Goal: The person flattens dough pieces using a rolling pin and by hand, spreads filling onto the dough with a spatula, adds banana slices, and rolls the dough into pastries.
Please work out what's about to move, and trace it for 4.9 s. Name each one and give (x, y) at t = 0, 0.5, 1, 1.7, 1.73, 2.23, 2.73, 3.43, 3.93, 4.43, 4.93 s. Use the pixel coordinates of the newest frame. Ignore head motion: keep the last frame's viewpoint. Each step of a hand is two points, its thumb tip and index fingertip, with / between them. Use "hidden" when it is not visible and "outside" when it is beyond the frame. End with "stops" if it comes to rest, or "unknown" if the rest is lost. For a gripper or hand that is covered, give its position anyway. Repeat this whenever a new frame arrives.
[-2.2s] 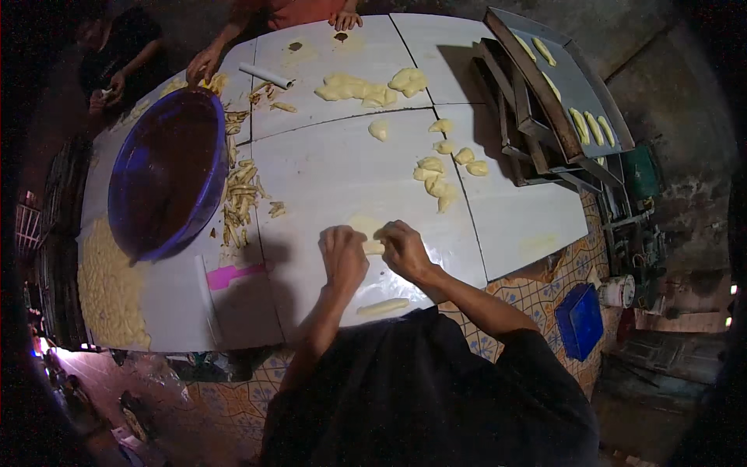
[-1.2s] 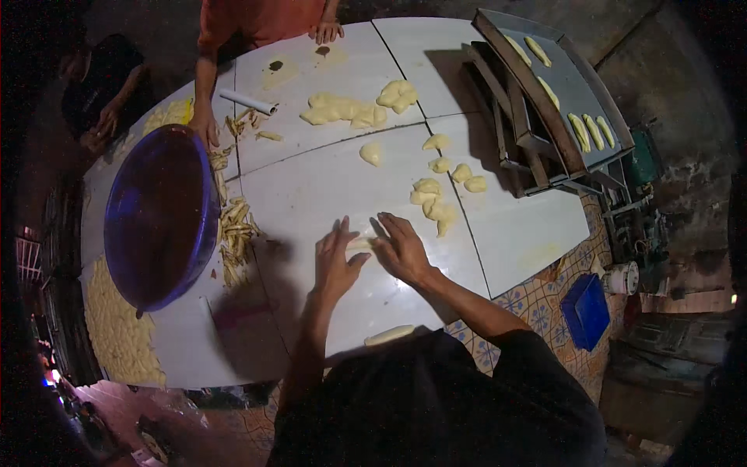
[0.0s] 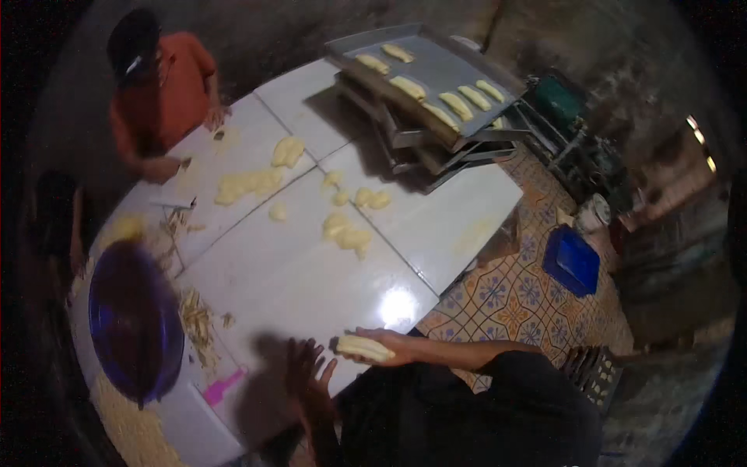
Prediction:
pale yellow dough piece: (366, 344) (432, 56) (426, 75) stops
rolled dough log: (363, 351) (431, 57) (423, 79) stops
pale yellow dough piece: (362, 243) (362, 243) (362, 243) (342, 345) (341, 345) (331, 343) stops
white rolling pin: (215, 416) (215, 416) (215, 416) (215, 416) (215, 416) (215, 416) (215, 416) (213, 414) (332, 330) (306, 306) (355, 357)
left hand: (317, 359)/(305, 338) (339, 291)/(336, 283) (325, 321)/(324, 315) (331, 335)/(337, 325) (329, 340)/(332, 329) (319, 343)/(318, 337) (321, 345)/(298, 329) (225, 419)/(210, 419) (321, 331)/(299, 314) (289, 320)/(278, 307) (334, 376)/(325, 363)
right hand: (355, 329)/(339, 337) (420, 61)/(425, 48) (415, 190)/(404, 183) (348, 341)/(335, 325) (346, 347)/(331, 328) (327, 338)/(321, 329) (348, 332)/(336, 311) (357, 335)/(335, 316) (339, 319)/(329, 305) (327, 297)/(318, 284) (382, 341)/(368, 332)

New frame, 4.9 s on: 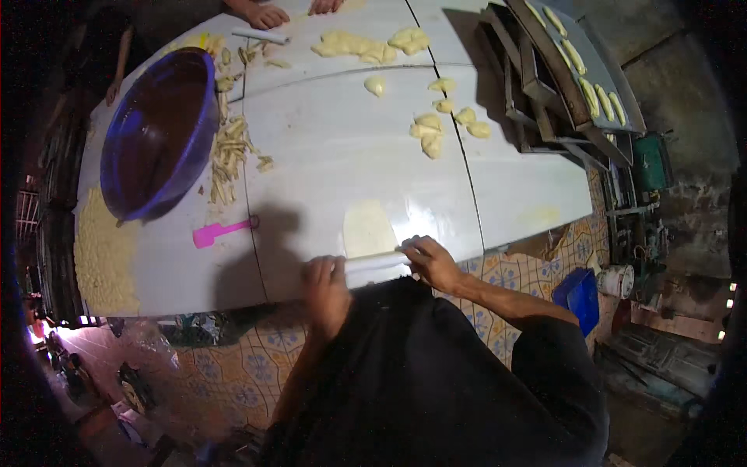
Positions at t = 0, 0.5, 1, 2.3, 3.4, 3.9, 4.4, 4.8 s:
white rolling pin: (375, 264) (235, 260) (196, 246) stops
pink plastic spatula: (222, 231) (221, 229) (194, 226) (391, 245) (222, 239) stops
banana slice: (265, 163) (265, 163) (265, 163) (265, 163) (314, 204) (367, 237) (365, 242) hidden
left hand: (342, 273)/(342, 254) (244, 272)/(231, 266) (208, 254)/(201, 250) (259, 270)/(255, 270) (248, 273)/(234, 268) (349, 232)/(349, 222) (361, 245)/(358, 231) (359, 244)/(359, 241)
right hand: (408, 263)/(400, 246) (228, 228)/(227, 218) (202, 225)/(187, 221) (392, 259)/(378, 234) (316, 209)/(314, 206) (382, 231)/(374, 217) (386, 236)/(382, 231) (388, 244)/(382, 234)

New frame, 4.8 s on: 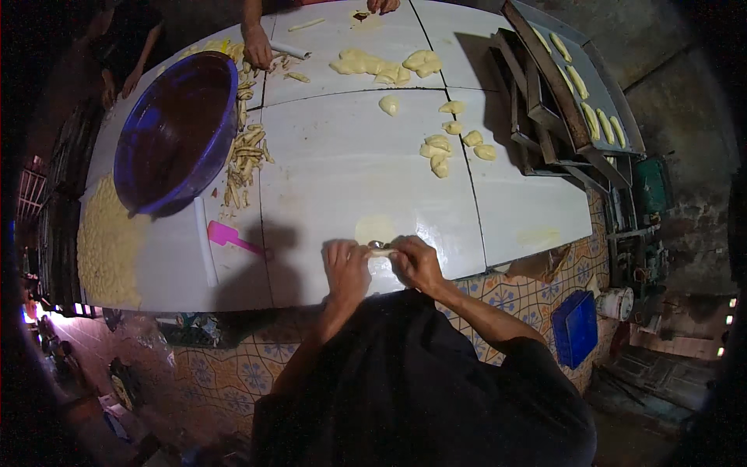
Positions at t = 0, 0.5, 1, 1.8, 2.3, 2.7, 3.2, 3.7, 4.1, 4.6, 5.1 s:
pale yellow dough piece: (378, 244) (376, 236) (368, 213) (386, 284) stops
pale yellow dough piece: (439, 166) (439, 166) (439, 166) (440, 160) (376, 236) (379, 233) (371, 230) (375, 227) (379, 233) (373, 228) (373, 228)
white rolling pin: (205, 243) (205, 243) (205, 243) (205, 243) (205, 243) (205, 243) (205, 243) (375, 233) (383, 253) (380, 181) (231, 275)
left hand: (368, 254)/(368, 251) (362, 243)/(361, 233) (349, 184)/(330, 161) (366, 279)/(359, 258) (366, 237)/(361, 226) (356, 234)/(341, 211) (283, 241)/(252, 230) (337, 250)/(339, 235) (359, 264)/(355, 248) (356, 142)/(334, 116) (249, 292)/(232, 279)
right hand: (395, 255)/(390, 245) (392, 245)/(388, 231) (380, 177)/(383, 160) (433, 167)/(442, 157) (387, 238)/(387, 208) (396, 238)/(398, 214) (396, 245)/(390, 224) (410, 236)/(410, 206) (407, 260)/(407, 240) (405, 159)/(404, 146) (241, 231)/(246, 221)

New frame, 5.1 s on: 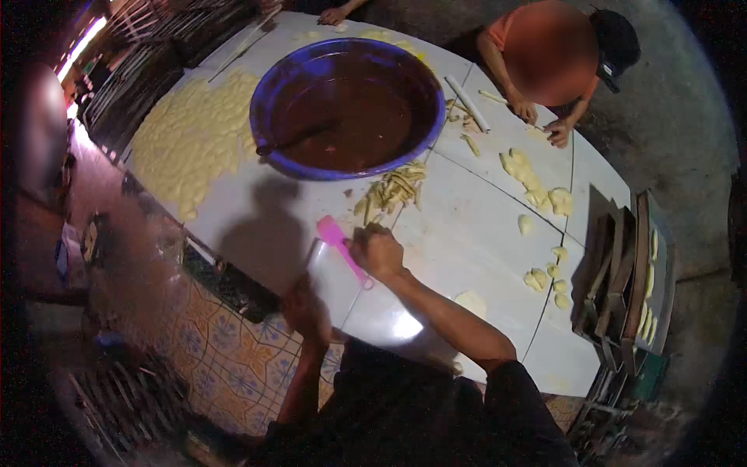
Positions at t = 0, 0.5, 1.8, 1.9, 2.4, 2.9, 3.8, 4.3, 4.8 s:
white rolling pin: (310, 269) (299, 265) (286, 247) (282, 249) (279, 273) (263, 265) (315, 227) stops
pink plastic spatula: (341, 248) (353, 161) (474, 337) (473, 344) (333, 229) stops
banana slice: hidden hidden hidden hidden hidden (392, 206) (459, 299) (455, 315) hidden
thin banana strip: hidden hidden hidden hidden hidden hidden (439, 258) (421, 252) (421, 252)
left hand: (314, 292)/(309, 273) (308, 281)/(298, 267) (287, 270)/(281, 249) (281, 268)/(275, 249) (293, 268)/(282, 251) (273, 266)/(259, 250) (432, 265)/(434, 251) (446, 309)/(454, 303) (452, 310)/(453, 308)
right hand: (349, 241)/(357, 234) (368, 166)/(355, 156) (465, 346)/(470, 325) (468, 348)/(469, 329) (402, 203)/(400, 201) (403, 207)/(399, 199) (466, 305)/(465, 296) (467, 322)/(463, 310) (475, 322)/(473, 315)

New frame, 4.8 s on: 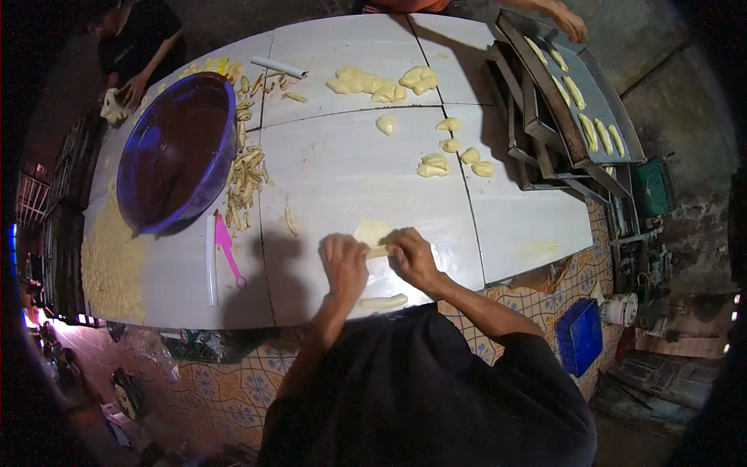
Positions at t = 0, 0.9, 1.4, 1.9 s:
pale yellow dough piece: (375, 242) (369, 220) (375, 266) (378, 292)
left hand: (364, 250)/(363, 247) (359, 191)/(336, 169) (358, 271)/(363, 252) (363, 303)/(365, 283)
right hand: (395, 247)/(388, 241) (372, 183)/(380, 165) (395, 269)/(379, 255) (371, 321)/(361, 290)

